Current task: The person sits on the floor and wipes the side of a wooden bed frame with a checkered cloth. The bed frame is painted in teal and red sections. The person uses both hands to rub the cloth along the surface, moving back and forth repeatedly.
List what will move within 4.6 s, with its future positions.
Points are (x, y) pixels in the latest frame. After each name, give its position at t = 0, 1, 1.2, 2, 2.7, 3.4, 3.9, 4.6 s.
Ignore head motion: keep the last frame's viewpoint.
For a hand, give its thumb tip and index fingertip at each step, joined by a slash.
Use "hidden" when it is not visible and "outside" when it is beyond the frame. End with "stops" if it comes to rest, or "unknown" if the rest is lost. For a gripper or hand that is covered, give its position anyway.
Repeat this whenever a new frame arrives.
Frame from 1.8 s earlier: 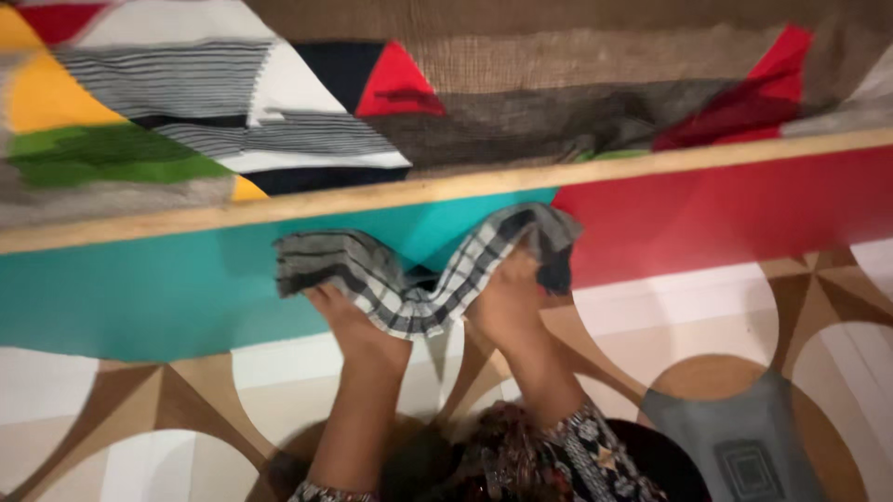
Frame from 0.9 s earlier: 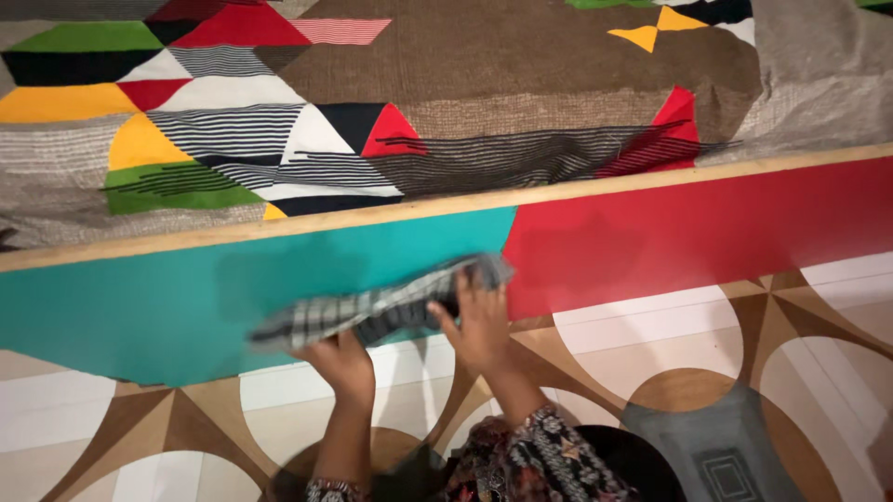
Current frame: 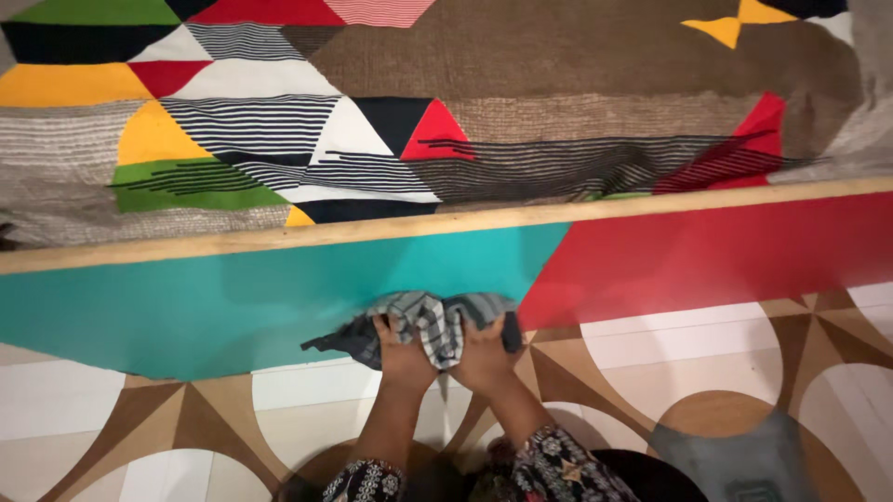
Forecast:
gray checkered cloth: (430, 326) (431, 315) (430, 264) (438, 342) (418, 253) (427, 305) (429, 322) (347, 255)
left hand: (440, 345)/(429, 314) (414, 337)/(399, 321) (407, 290)/(354, 252) (432, 384)/(425, 358) (402, 267)/(374, 251) (426, 321)/(422, 295) (432, 355)/(420, 346) (320, 290)/(281, 259)
right hand: (444, 355)/(455, 314) (449, 340)/(468, 296) (469, 288)/(546, 226) (434, 367)/(450, 325) (469, 276)/(539, 209) (434, 332)/(441, 293) (435, 351)/(435, 316) (390, 278)/(388, 202)

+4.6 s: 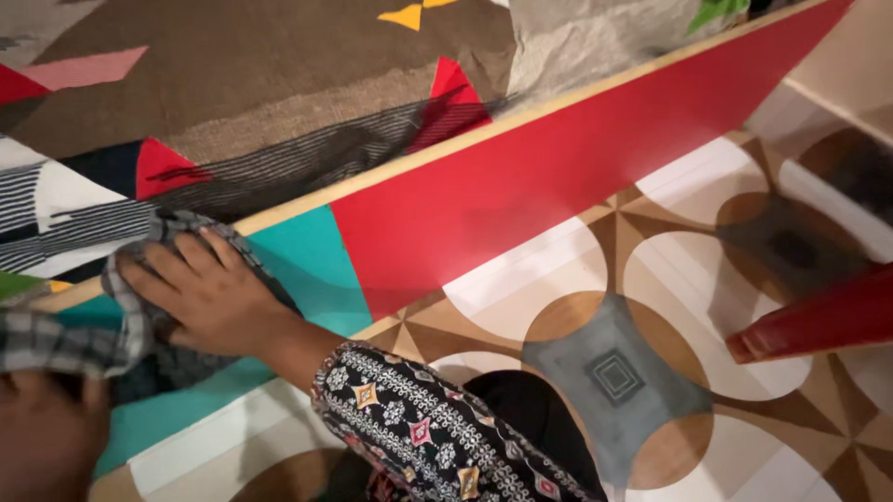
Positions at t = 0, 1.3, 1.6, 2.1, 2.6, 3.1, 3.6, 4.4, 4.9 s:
gray checkered cloth: (123, 328) (191, 283) outside outside (310, 236) (326, 223) outside outside (231, 341)
left hand: (112, 370)/(49, 355) (175, 301)/(116, 260) outside outside (290, 281)/(235, 251) (306, 248)/(265, 233) outside (9, 403)/outside (236, 359)/(199, 365)
right hand: (181, 332)/(135, 267) (243, 300)/(247, 209) (101, 391)/(59, 293) (110, 347)/(40, 303) (376, 227)/(384, 190) (366, 230)/(378, 199) (15, 354)/(8, 312) (69, 377)/outside (262, 341)/(271, 293)

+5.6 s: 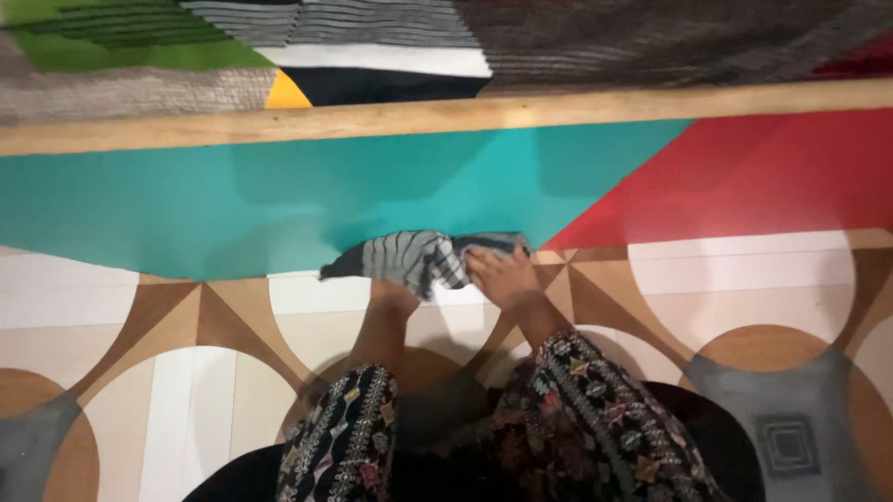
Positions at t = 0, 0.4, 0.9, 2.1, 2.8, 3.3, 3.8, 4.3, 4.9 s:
gray checkered cloth: (433, 259) (424, 153) (445, 244) (474, 193) (453, 272) (481, 197) (456, 267) (447, 228) (464, 223)
left hand: (427, 283)/(410, 279) (420, 191)/(362, 147) (433, 242)/(431, 231) (486, 212)/(452, 168) (449, 300)/(439, 293) (466, 221)/(443, 206) (449, 307)/(440, 301) (422, 246)/(387, 233) (424, 209)/(368, 190)
right hand: (475, 271)/(467, 249) (485, 190)/(548, 130) (490, 257)/(500, 235) (510, 211)/(550, 152) (475, 305)/(476, 265) (473, 223)/(563, 151) (463, 309)/(480, 258) (491, 248)/(566, 187) (504, 199)/(577, 169)

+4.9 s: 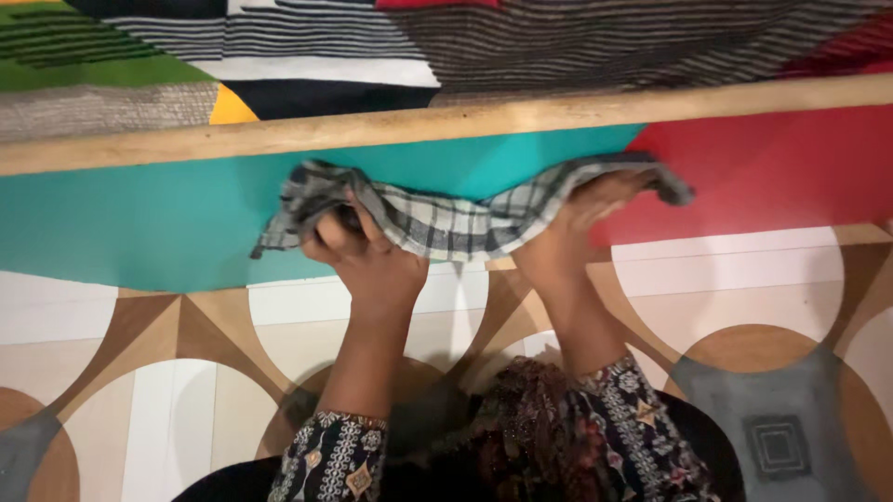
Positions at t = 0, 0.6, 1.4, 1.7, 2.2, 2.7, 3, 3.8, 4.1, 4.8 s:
gray checkered cloth: (460, 223) (451, 271) (518, 281) (470, 277) (483, 278) (481, 322) (491, 325) (464, 315) (464, 298) (475, 285)
left hand: (417, 208)/(353, 188) (393, 295)/(318, 278) (433, 316)/(412, 291) (415, 327)/(404, 302) (430, 337)/(428, 336) (494, 405)/(474, 408) (390, 310)/(396, 310) (393, 320)/(395, 278) (408, 308)/(409, 300) (383, 295)/(380, 276)
right hand: (504, 195)/(585, 163) (468, 265)/(552, 202) (446, 281)/(455, 277) (438, 297)/(442, 301) (459, 286)/(455, 296) (482, 295)/(481, 286) (573, 304)/(518, 301) (543, 278)/(510, 274) (542, 255)/(529, 258) (567, 235)/(553, 230)

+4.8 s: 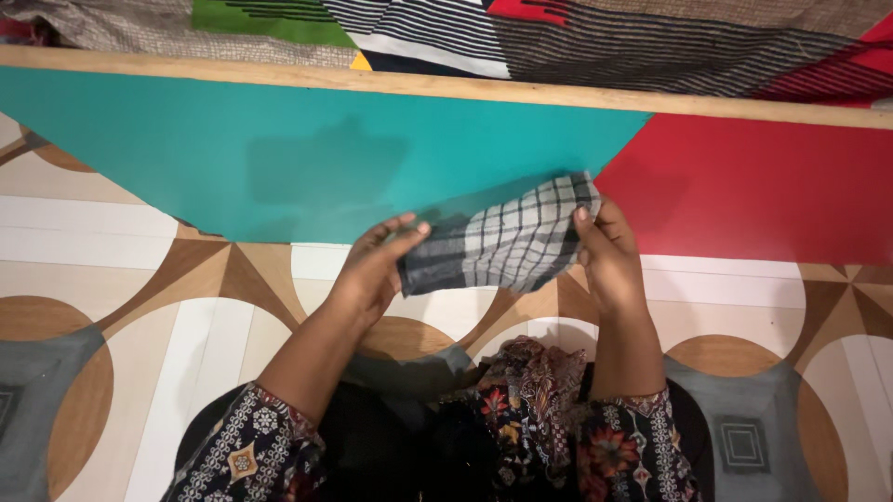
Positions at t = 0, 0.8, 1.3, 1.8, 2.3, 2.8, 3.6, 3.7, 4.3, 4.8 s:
gray checkered cloth: (500, 241) (474, 243) (477, 238) (471, 238) (514, 136) (507, 199) (511, 183) (509, 156) (484, 233) (482, 234)
left hand: (425, 234)/(419, 226) (423, 231)/(395, 182) (426, 250)/(421, 217) (405, 225)/(401, 214) (468, 154)/(440, 96) (491, 225)/(485, 194) (501, 207)/(457, 151) (494, 185)/(456, 125) (480, 251)/(474, 210) (472, 233)/(491, 201)
right hand: (581, 210)/(569, 205) (563, 218)/(579, 191) (539, 241)/(546, 201) (544, 228)/(549, 212) (525, 176)/(605, 112) (489, 232)/(524, 180) (495, 222)/(565, 167) (506, 192)/(590, 136) (480, 256)/(517, 207) (464, 272)/(524, 232)

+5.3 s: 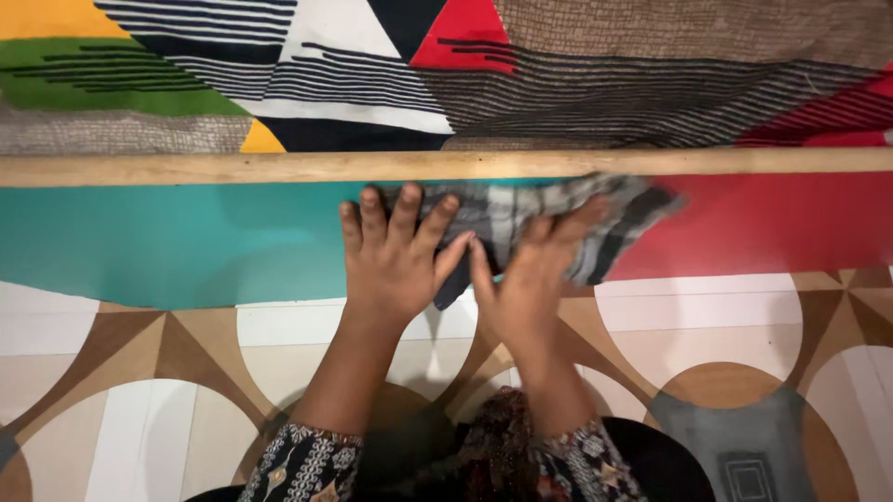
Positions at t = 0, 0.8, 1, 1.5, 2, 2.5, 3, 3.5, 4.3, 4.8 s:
gray checkered cloth: (500, 223) (440, 275) (467, 226) (471, 242) (437, 249) (451, 242) (444, 272) (465, 232) (458, 260) (470, 235)
left hand: (461, 237)/(448, 198) (448, 302)/(382, 256) (458, 263)/(380, 205) (466, 270)/(446, 228) (437, 275)/(421, 219) (443, 270)/(395, 219) (429, 293)/(433, 250) (443, 263)/(405, 209) (427, 268)/(422, 224) (422, 270)/(395, 211)
right hand: (476, 237)/(547, 198) (439, 303)/(475, 248) (455, 278)/(520, 214) (450, 268)/(488, 217) (431, 299)/(464, 226) (436, 276)/(493, 218) (447, 306)/(464, 254) (454, 274)/(519, 212) (457, 284)/(501, 225) (479, 276)/(523, 196)

